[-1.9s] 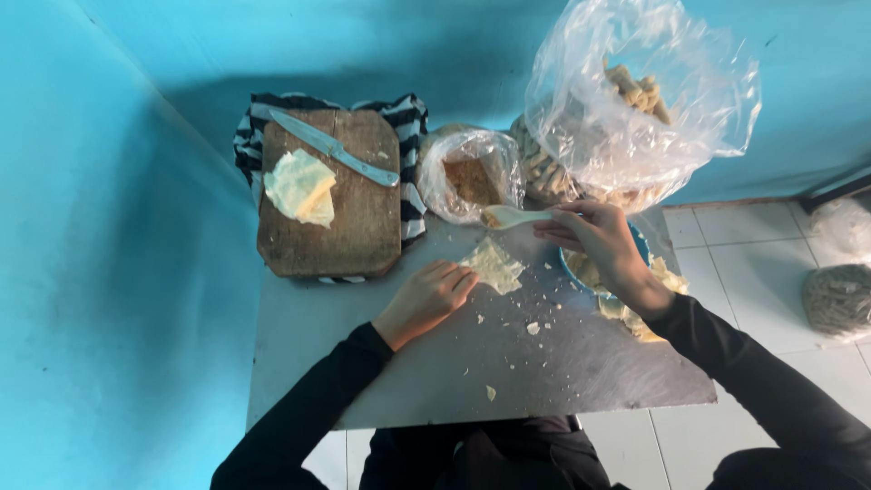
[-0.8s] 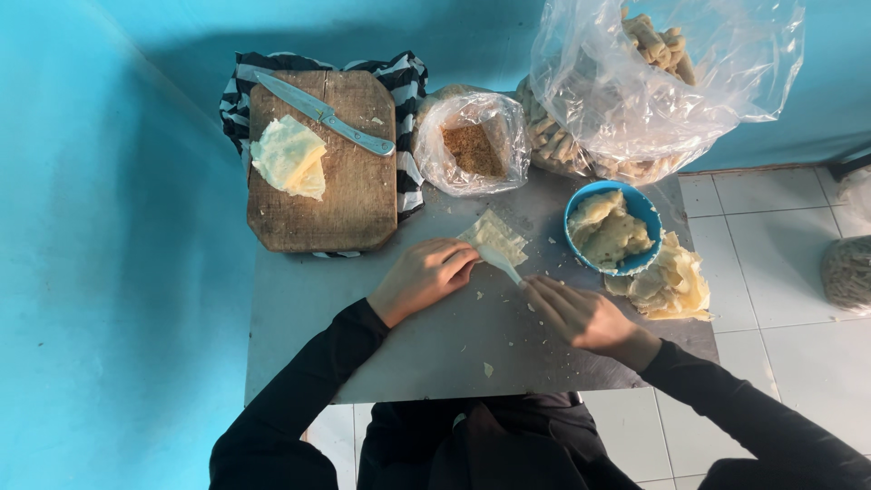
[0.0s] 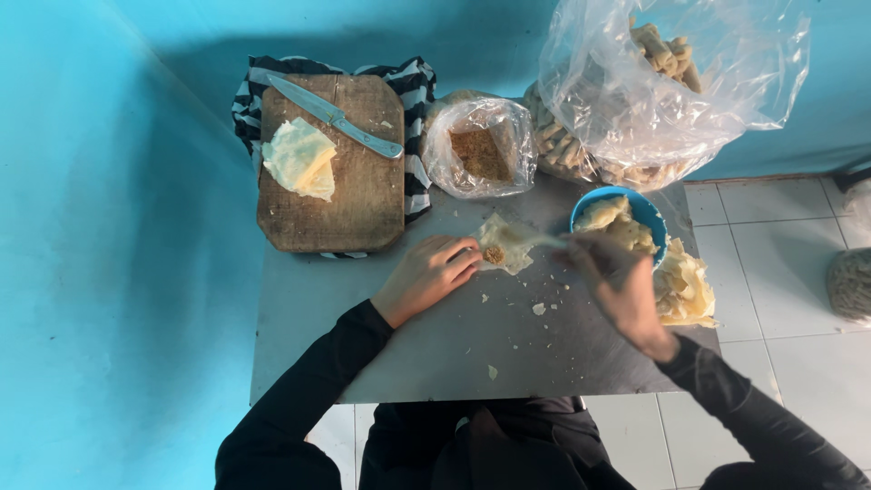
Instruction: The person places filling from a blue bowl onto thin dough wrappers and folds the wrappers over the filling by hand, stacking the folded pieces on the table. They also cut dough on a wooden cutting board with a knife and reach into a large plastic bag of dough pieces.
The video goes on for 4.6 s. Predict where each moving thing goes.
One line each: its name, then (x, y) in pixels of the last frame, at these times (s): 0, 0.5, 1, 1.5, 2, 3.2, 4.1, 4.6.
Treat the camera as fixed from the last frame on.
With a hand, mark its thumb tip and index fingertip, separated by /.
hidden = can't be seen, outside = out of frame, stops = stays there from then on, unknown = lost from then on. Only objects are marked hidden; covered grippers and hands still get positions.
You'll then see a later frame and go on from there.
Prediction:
white plastic spoon: (531, 238) (509, 168) (519, 163) (530, 236) (524, 247) (515, 262) (497, 177) (497, 177)
right hand: (573, 249)/(563, 234) (523, 169)/(517, 157) (554, 153)/(543, 151) (566, 232)/(557, 224) (562, 272)/(550, 249) (551, 298)/(543, 274) (501, 279)/(499, 264) (494, 285)/(496, 273)

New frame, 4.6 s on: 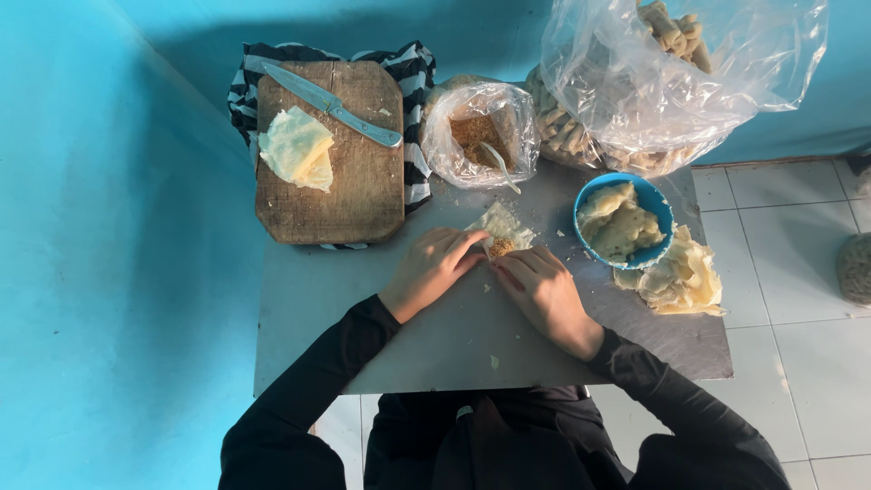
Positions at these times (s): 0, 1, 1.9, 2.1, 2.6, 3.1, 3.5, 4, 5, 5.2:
left hand: (481, 260)/(484, 233) (475, 278)/(492, 252) (473, 277)/(490, 257) (473, 279)/(492, 254) (476, 284)/(486, 259) (491, 265)/(482, 262) (488, 251)/(484, 242) (480, 263)/(485, 248) (483, 247)/(485, 234) (482, 243)/(484, 233)
right hand: (497, 274)/(499, 262) (526, 258)/(535, 246) (523, 284)/(504, 263) (516, 282)/(506, 260) (529, 291)/(502, 270) (509, 259)/(507, 245) (515, 260)/(503, 247) (507, 264)/(504, 248) (502, 243)/(500, 230) (511, 249)/(500, 231)

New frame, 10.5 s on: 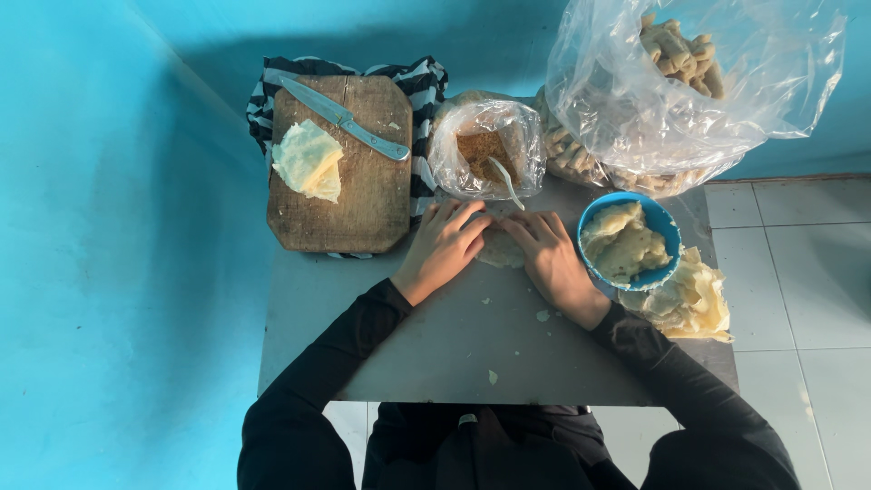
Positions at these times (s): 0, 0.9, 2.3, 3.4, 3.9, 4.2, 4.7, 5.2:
left hand: (480, 238)/(489, 217) (473, 258)/(485, 241) (460, 255)/(476, 245) (479, 250)/(487, 238) (488, 254)/(495, 240) (487, 254)/(495, 240) (481, 250)/(487, 239) (472, 251)/(479, 242)
right hand: (534, 246)/(504, 219) (519, 247)/(522, 235) (578, 279)/(585, 246) (541, 266)/(527, 231) (541, 272)/(527, 224) (545, 268)/(523, 224) (593, 247)/(600, 215) (582, 282)/(596, 245)

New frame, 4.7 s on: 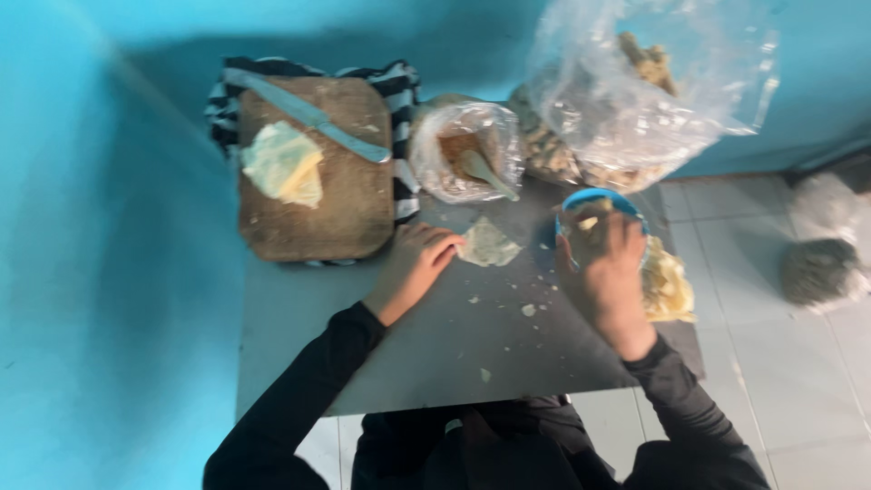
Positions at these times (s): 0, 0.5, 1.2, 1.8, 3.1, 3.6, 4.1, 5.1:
white plastic spoon: (487, 174) (487, 174) (487, 174) (487, 174) (487, 174) (487, 171) (473, 170) (505, 241)
right hand: (561, 243)/(567, 212) (552, 277)/(563, 241) (555, 276)/(577, 241) (517, 264)/(501, 224) (525, 262)/(506, 236) (517, 197)/(508, 171) (493, 180)/(489, 168) (541, 262)/(536, 242)

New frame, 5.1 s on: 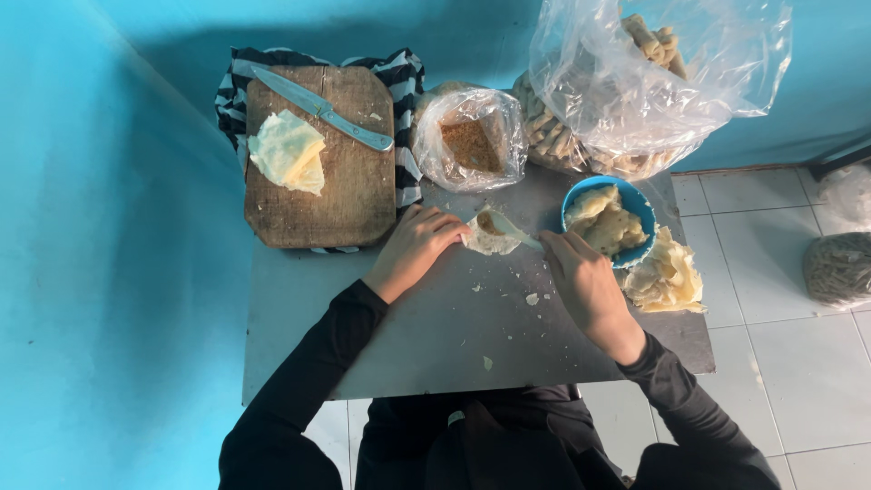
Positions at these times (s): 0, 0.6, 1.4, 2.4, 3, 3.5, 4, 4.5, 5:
white plastic spoon: (509, 230) (509, 229) (510, 234) (501, 168) (502, 168) (515, 167) (509, 217) (510, 220) (517, 213)
right hand: (548, 254)/(543, 233) (566, 269)/(543, 237) (564, 281)/(547, 248) (528, 187)/(524, 174) (525, 172)/(523, 167) (559, 171)/(552, 163) (547, 227)/(537, 208) (561, 235)/(544, 212) (561, 215)/(548, 198)

